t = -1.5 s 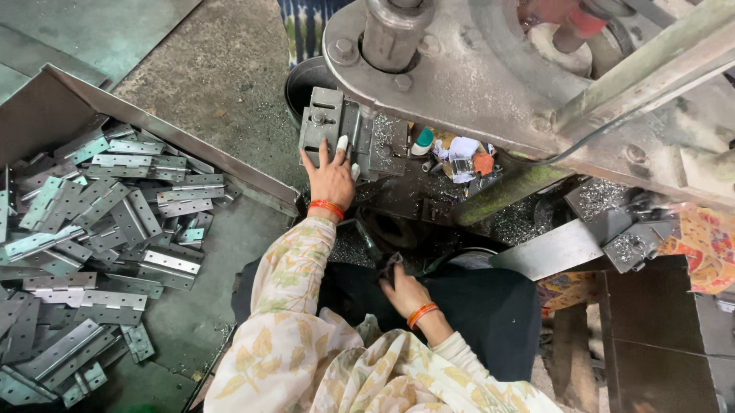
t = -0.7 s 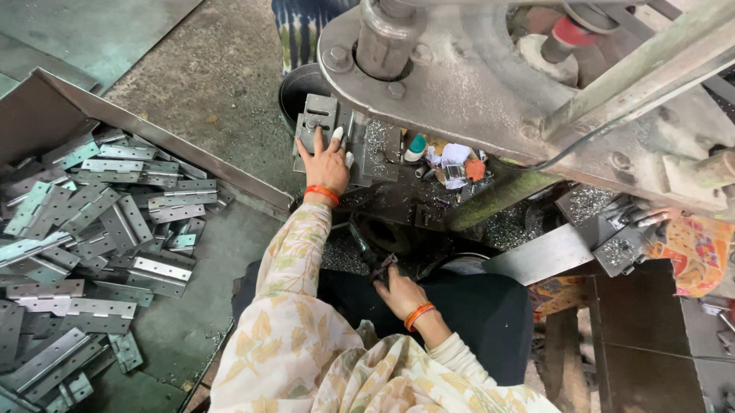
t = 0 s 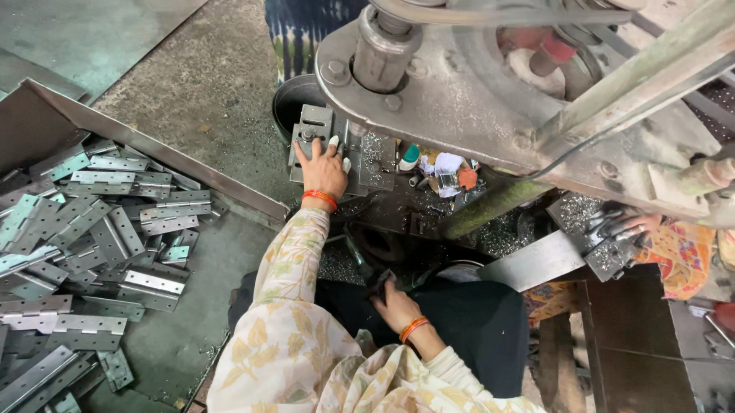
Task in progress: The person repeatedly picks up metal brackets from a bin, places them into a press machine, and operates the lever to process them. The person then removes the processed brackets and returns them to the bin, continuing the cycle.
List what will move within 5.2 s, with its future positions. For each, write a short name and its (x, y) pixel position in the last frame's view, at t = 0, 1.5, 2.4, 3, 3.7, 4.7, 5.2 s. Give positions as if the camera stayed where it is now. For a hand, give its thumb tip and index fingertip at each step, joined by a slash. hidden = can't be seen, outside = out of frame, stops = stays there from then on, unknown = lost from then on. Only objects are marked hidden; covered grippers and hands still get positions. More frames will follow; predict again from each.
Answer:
metal crank lever with dark grip: (363, 264) (363, 250) (363, 280) (362, 283) (363, 271) (357, 251) (361, 251)
steel hinge with holes: (345, 138) (363, 172) (340, 157) (345, 154) (343, 140) (342, 133) (342, 133)
left hand: (340, 165)/(338, 158) (329, 181)/(318, 161) (337, 186)/(335, 178) (340, 176)/(336, 170) (340, 172)/(337, 163) (223, 223)/(210, 213) (191, 282)/(165, 276)
right hand: (373, 298)/(389, 287) (376, 191)/(377, 178) (364, 312)/(383, 279) (365, 316)/(383, 286) (374, 310)/(387, 280) (376, 292)/(387, 270) (377, 290)/(388, 270)

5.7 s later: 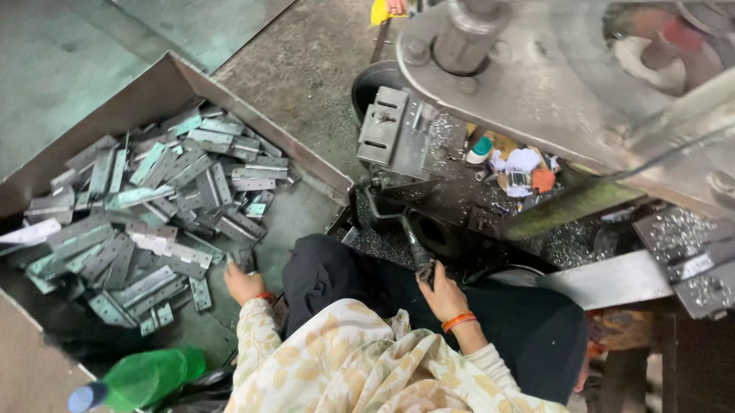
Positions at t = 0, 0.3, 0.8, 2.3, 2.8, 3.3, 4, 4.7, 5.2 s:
metal crank lever with dark grip: (415, 243) (416, 243) (416, 242) (413, 256) (412, 265) (414, 253) (414, 260) (417, 248) (420, 243)
steel hinge with holes: (242, 259) (258, 213) (416, 136) (413, 137) (416, 138) (413, 133) (417, 129) (416, 137) (413, 156)
left hand: (250, 272)/(231, 256) (264, 227)/(241, 203) (408, 182)/(408, 164) (403, 160)/(403, 151) (403, 167)/(404, 156) (404, 162)/(401, 158) (408, 153)/(407, 149) (412, 171)/(403, 166) (403, 177)/(407, 160)
right hand: (419, 277)/(439, 259) (419, 277)/(440, 258) (423, 284)/(441, 261) (417, 293)/(434, 279) (411, 295)/(433, 280) (419, 291)/(437, 281) (415, 294)/(436, 281) (424, 283)/(440, 277) (427, 280)/(443, 276)

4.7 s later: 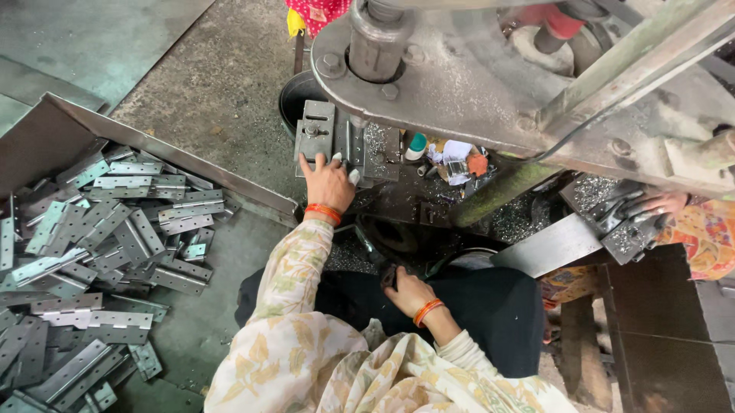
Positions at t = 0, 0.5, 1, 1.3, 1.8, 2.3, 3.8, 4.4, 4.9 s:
steel hinge with holes: (348, 145) (348, 164) (364, 182) (365, 167) (348, 154) (341, 142) (346, 131) (347, 127) (347, 120)
left hand: (351, 178)/(342, 174) (344, 186)/(344, 168) (346, 181)/(345, 163) (327, 166)/(316, 145) (344, 181)/(342, 172) (340, 172)/(337, 168) (344, 160)/(341, 155) (344, 164)/(342, 155) (349, 155)/(339, 147)
right hand: (386, 286)/(400, 276) (387, 282)/(402, 274) (395, 215)/(404, 190) (383, 184)/(384, 172) (378, 258)/(387, 234) (372, 292)/(390, 269) (381, 294)/(401, 275) (382, 291)/(400, 276) (376, 293)/(396, 277)

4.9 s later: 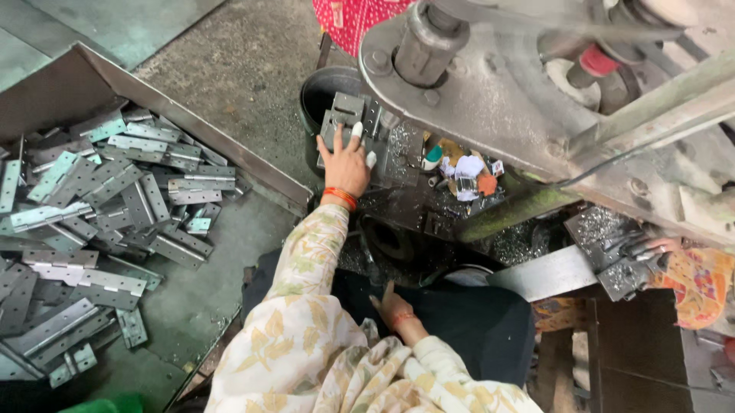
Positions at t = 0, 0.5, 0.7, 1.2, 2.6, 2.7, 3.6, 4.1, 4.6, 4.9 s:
metal crank lever with dark grip: (371, 266) (372, 244) (373, 242) (368, 232) (366, 241) (368, 240) (369, 253) (371, 265) stops
steel hinge with holes: (180, 249) (180, 249) (176, 247) (195, 282) (231, 216) (288, 195) (373, 155) (378, 149) stops
left hand: (370, 159)/(362, 150) (241, 216)/(230, 207) (227, 250)/(218, 237) (229, 296)/(226, 289) (246, 223)/(205, 196) (280, 201)/(245, 162) (362, 179)/(355, 175) (364, 176)/(358, 172) (361, 176)/(355, 170) (358, 175)/(355, 171)
right hand: (368, 298)/(389, 286) (380, 274)/(399, 242) (379, 274)/(391, 237) (373, 263)/(384, 242) (368, 275)/(378, 252) (370, 274)/(379, 253) (367, 281)/(379, 254) (368, 289)/(380, 266) stops

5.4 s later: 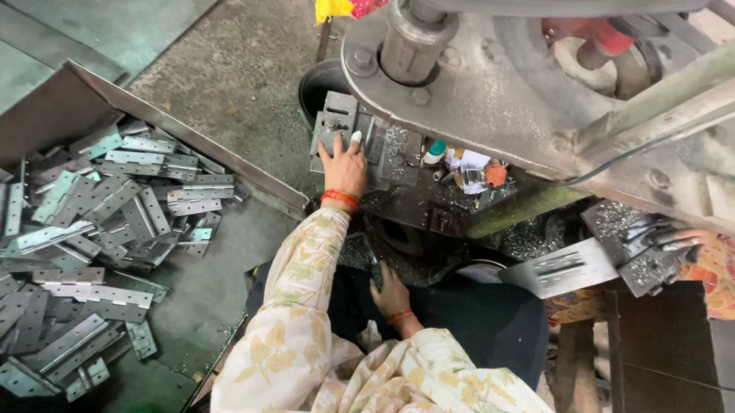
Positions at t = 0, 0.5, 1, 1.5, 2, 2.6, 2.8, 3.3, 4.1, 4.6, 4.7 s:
steel hinge with holes: (369, 137) (368, 134) (372, 133) (373, 134) (367, 160) (369, 166) (377, 172) (373, 164) (371, 154) stops
left hand: (362, 167)/(362, 161) (362, 152)/(360, 148) (364, 156)/(364, 149) (364, 157)/(367, 142) (363, 189)/(358, 188) (366, 184)/(368, 168) (374, 176)/(366, 163) (357, 172)/(357, 150) (366, 176)/(362, 171) stops
right hand: (371, 286)/(382, 264) (368, 285)/(380, 263) (379, 283)/(389, 257) (371, 288)/(382, 266) (378, 281)/(387, 256) (382, 270)/(392, 247) (402, 224)/(418, 199) (378, 199)/(375, 178) (380, 281)/(393, 250) (372, 285)/(385, 264) (377, 282)/(387, 261)

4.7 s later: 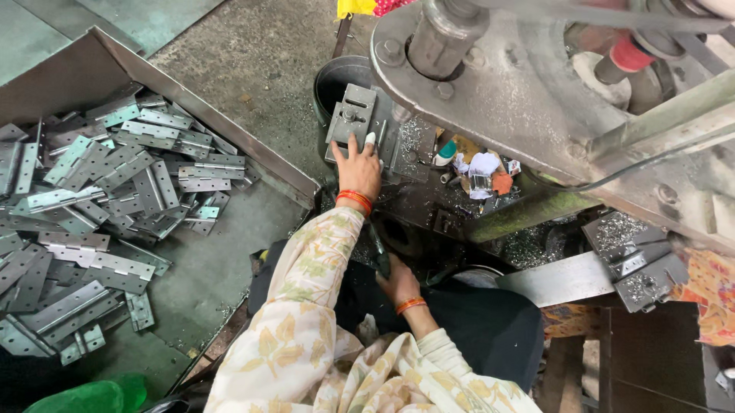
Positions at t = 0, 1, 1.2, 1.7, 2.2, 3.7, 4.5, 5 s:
metal crank lever with dark grip: (378, 245) (376, 252) (377, 247) (378, 253) (376, 248) (395, 235) (396, 235) (385, 232)
steel hinge with holes: (381, 140) (384, 127) (382, 125) (384, 129) (381, 119) (388, 104) stops
bunch of steel hinges: hidden hidden hidden hidden hidden (103, 156) (145, 168) (218, 194)
left hand: (373, 163)/(371, 159) (373, 151)/(371, 147) (372, 152)/(370, 147) (375, 160)/(372, 152) (377, 149)/(373, 144) (128, 168)/(93, 150) (162, 171)/(137, 165) (235, 202)/(215, 195)
right hand: (377, 275)/(388, 254) (372, 279)/(384, 261) (375, 274)/(386, 254) (374, 276)/(383, 259) (375, 277)/(384, 259) (395, 262)/(404, 246) (395, 262)/(403, 247) (388, 261)/(397, 245)

